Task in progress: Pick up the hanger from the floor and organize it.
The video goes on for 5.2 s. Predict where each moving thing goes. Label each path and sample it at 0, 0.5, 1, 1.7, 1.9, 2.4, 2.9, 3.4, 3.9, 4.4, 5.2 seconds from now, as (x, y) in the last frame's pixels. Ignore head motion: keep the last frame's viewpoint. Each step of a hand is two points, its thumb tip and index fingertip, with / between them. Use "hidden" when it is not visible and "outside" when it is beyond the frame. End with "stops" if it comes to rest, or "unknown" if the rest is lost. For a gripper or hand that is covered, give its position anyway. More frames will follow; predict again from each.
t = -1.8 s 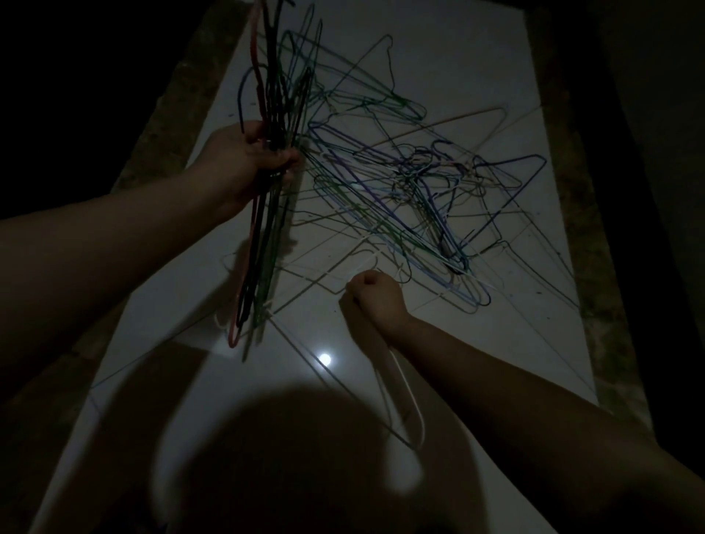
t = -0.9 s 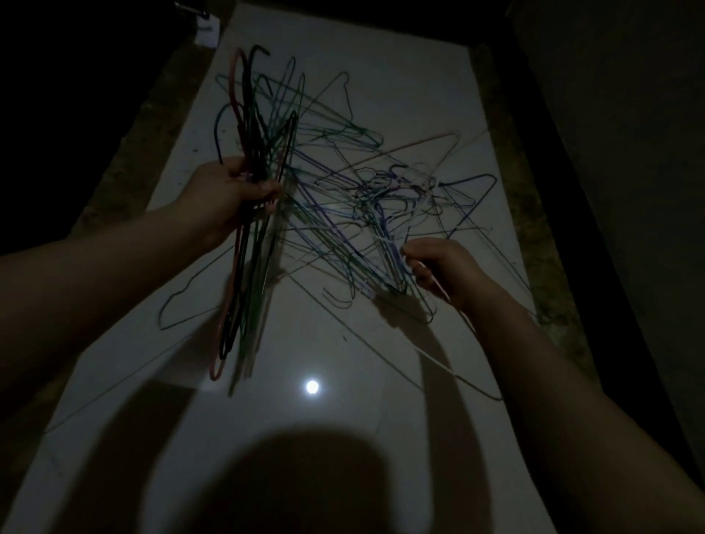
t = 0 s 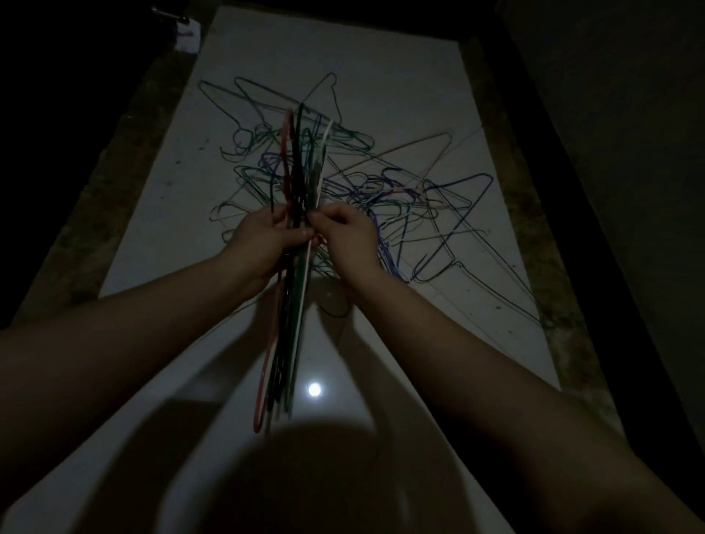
bundle of hangers: (292, 259) (347, 257) (376, 259) (367, 262) (370, 268) (360, 270) (329, 262) (308, 266) (284, 261) (263, 261) (243, 245)
dark teal wire hanger: (479, 268) (479, 268) (485, 268) (496, 288) (502, 289) (459, 292) (353, 281) (325, 267) hidden hidden hidden
green wire hanger: hidden hidden hidden hidden hidden hidden hidden hidden hidden (311, 244) (329, 241)
left hand: (311, 234)/(315, 211) (364, 240)/(366, 226) (394, 244)/(394, 232) (384, 244)/(390, 227) (388, 251)/(390, 236) (382, 248)/(386, 232) (351, 237)/(350, 218) (322, 239)/(324, 217) (302, 245)/(298, 218) (277, 250)/(274, 229) (252, 235)/(252, 216)
right hand: (315, 217)/(313, 224) (416, 226)/(410, 228) (464, 271)/(458, 271) (479, 300)/(473, 298) (500, 310)/(494, 305) (479, 295)/(473, 291) (351, 244)/(348, 246) (326, 230)/(321, 226) (353, 248)/(346, 245) (364, 266)/(362, 254) (382, 256)/(378, 246)

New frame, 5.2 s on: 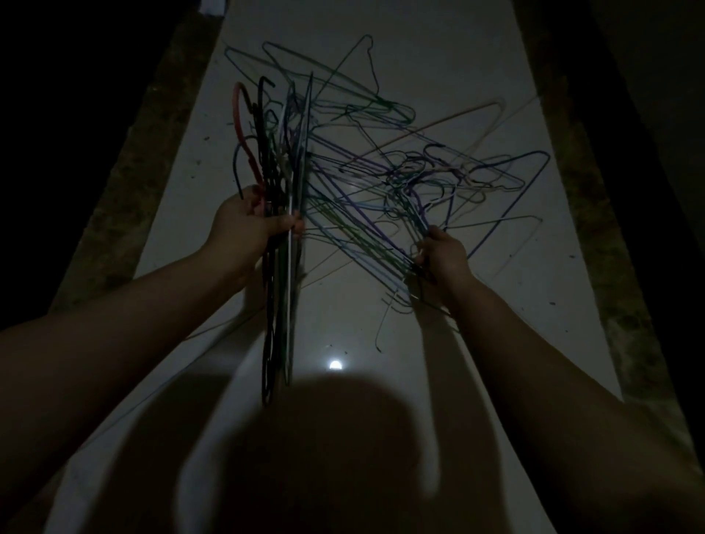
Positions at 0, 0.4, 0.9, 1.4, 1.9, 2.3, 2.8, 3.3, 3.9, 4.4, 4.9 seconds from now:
bundle of hangers: (281, 233) (283, 232) (282, 229) (285, 234) (289, 240) (290, 245) (308, 247) (305, 248) (279, 241) (265, 234) (253, 230)
green wire hanger: (372, 229) (456, 176) (469, 171) (468, 220) (473, 237) (414, 231) (333, 256) (324, 261) hidden hidden hidden
blue wire hanger: hidden hidden hidden hidden hidden hidden hidden hidden (362, 230) (353, 227) (315, 192)
left hand: (290, 222)/(291, 201) (291, 219)/(290, 192) (291, 215)/(294, 193) (296, 219)/(296, 188) (299, 222)/(300, 193) (300, 222)/(297, 194) (323, 222)/(320, 191) (317, 223)/(315, 193) (288, 220)/(287, 206) (273, 217)/(271, 204) (256, 204)/(257, 192)
right hand: (427, 244)/(420, 233) (465, 197)/(464, 191) (485, 181)/(496, 188) (461, 238)/(461, 234) (441, 249)/(446, 256) (409, 216)/(406, 221) (322, 219)/(323, 227) (320, 231)/(314, 215) (382, 250)/(389, 253) (385, 246)/(381, 246) (334, 234)/(331, 234)

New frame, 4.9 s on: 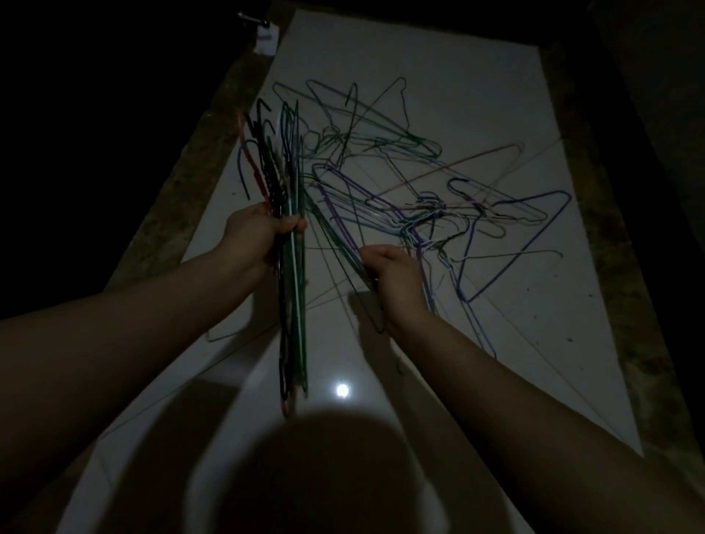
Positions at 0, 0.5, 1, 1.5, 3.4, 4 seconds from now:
bundle of hangers: (289, 244) (300, 240) (305, 241) (305, 245) stops
blue wire hanger: (348, 215) (318, 234) (319, 237) hidden hidden hidden
left hand: (293, 221)/(296, 210) (306, 209)/(311, 196) (322, 210)/(322, 198) (322, 227)/(320, 211) (318, 225)/(317, 207) (322, 227)/(322, 213)
right hand: (361, 253)/(359, 253) (323, 264)/(323, 271) (326, 268)/(322, 276) (422, 237)/(419, 240) (443, 281)/(440, 284) (441, 284)/(449, 272)

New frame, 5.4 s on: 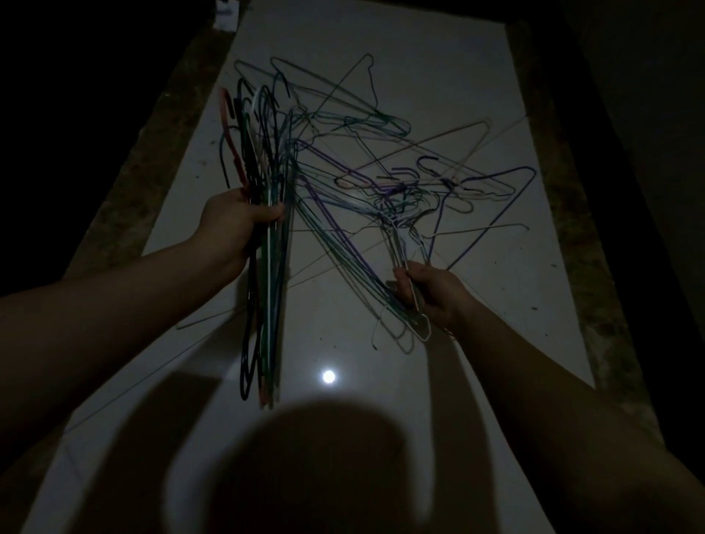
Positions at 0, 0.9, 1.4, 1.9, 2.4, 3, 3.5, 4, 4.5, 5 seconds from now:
bundle of hangers: (264, 231) (273, 236) (277, 238) (278, 241) (270, 236) (256, 230) (249, 227) (247, 226) (247, 227) (254, 226)
green wire hanger: (358, 240) (365, 241) (368, 241) (369, 243) (369, 241) (373, 224) (385, 213) (383, 211) (380, 226) (380, 210)
white wire hanger: (366, 244) (372, 247) (374, 248) (375, 249) (376, 246) (376, 233) (385, 225) (383, 222) (380, 237) (380, 226)
left hand: (283, 214)/(281, 196) (294, 215)/(293, 197) (296, 216)/(294, 199) (297, 219)/(298, 204) (291, 216)/(292, 202) (278, 206)/(277, 195) (271, 201)/(271, 191) (267, 199)/(266, 190) stops
right hand: (405, 270)/(399, 266) (407, 297)/(412, 275) (423, 293)/(414, 292) (417, 308)/(423, 286) (424, 295)/(420, 299) (428, 287)/(429, 301) (465, 258)/(459, 266) (466, 264)/(458, 273) (461, 276)/(447, 268) (456, 282)/(453, 252)

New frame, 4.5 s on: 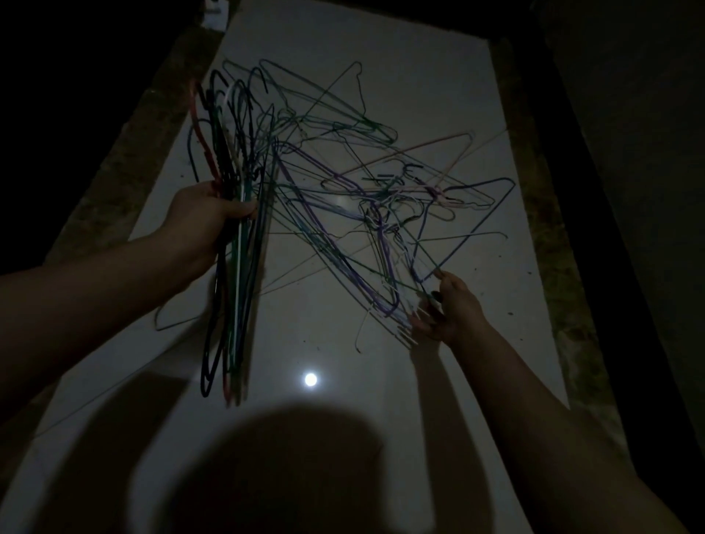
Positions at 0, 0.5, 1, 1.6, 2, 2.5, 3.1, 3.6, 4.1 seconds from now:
bundle of hangers: (233, 229) (241, 228) (239, 231) (246, 232) (247, 232) (247, 227) (290, 213) (297, 225) (283, 234)
green wire hanger: (366, 231) (366, 216) (358, 220) (365, 223) (369, 221) (367, 211) (352, 169) (348, 147) (329, 163)
white wire hanger: (366, 242) (366, 231) (360, 231) (363, 231) (369, 235) (367, 219) (350, 176) (349, 147) (335, 160)
left hand: (256, 206)/(255, 194) (257, 207)/(256, 189) (258, 209)/(256, 194) (263, 208)/(262, 191) (265, 210)/(264, 194) (263, 201)/(262, 180) (307, 176)/(298, 153) (327, 198)/(314, 172) (319, 200)/(298, 172)
right hand: (443, 281)/(429, 274) (438, 287)/(436, 258) (418, 290)/(418, 270) (413, 264)/(410, 270) (416, 264)/(408, 256) (428, 266)/(420, 252) (366, 222)/(362, 209) (327, 213)/(318, 197) (340, 235)/(340, 205)

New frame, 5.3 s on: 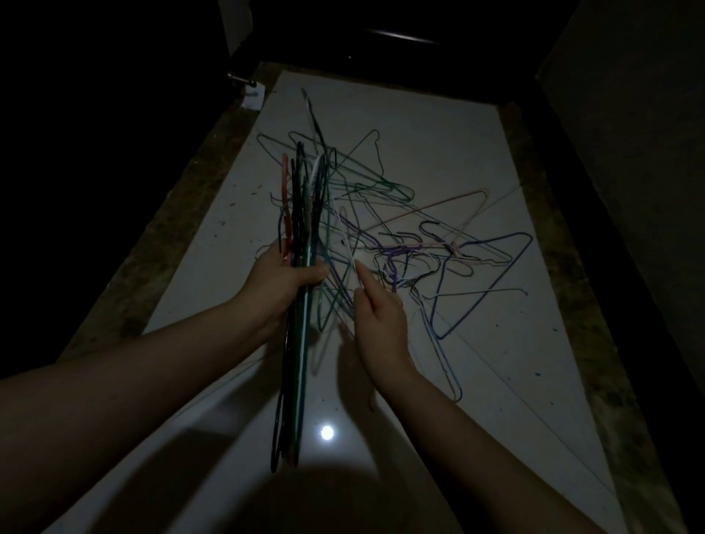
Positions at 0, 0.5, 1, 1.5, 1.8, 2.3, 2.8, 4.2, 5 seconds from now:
bundle of hangers: (301, 295) (295, 300) (292, 299) (302, 302) (314, 298) (282, 281) (286, 281) (296, 278) (307, 277)
green wire hanger: (339, 226) (336, 234) (331, 229) (340, 234) (366, 239) (402, 232) (361, 258) (353, 265) (336, 228)
white wire hanger: (344, 220) (339, 229) (336, 226) (352, 232) (378, 233) (405, 220) (357, 214) (317, 239) hidden
left hand: (331, 264)/(317, 243) (329, 271)/(317, 246) (324, 270)/(310, 243) (336, 271)/(322, 238) (353, 263)/(333, 227) (301, 243)/(300, 232) (314, 241)/(301, 228) (322, 248)/(310, 232) (333, 248)/(320, 225)
right hand: (360, 288)/(358, 258) (356, 290)/(352, 261) (356, 283)/(350, 254) (369, 283)/(367, 257) (387, 275)/(392, 247) (404, 274)/(394, 256) (362, 287)/(350, 277) (340, 319)/(328, 305) (325, 282)/(309, 268)

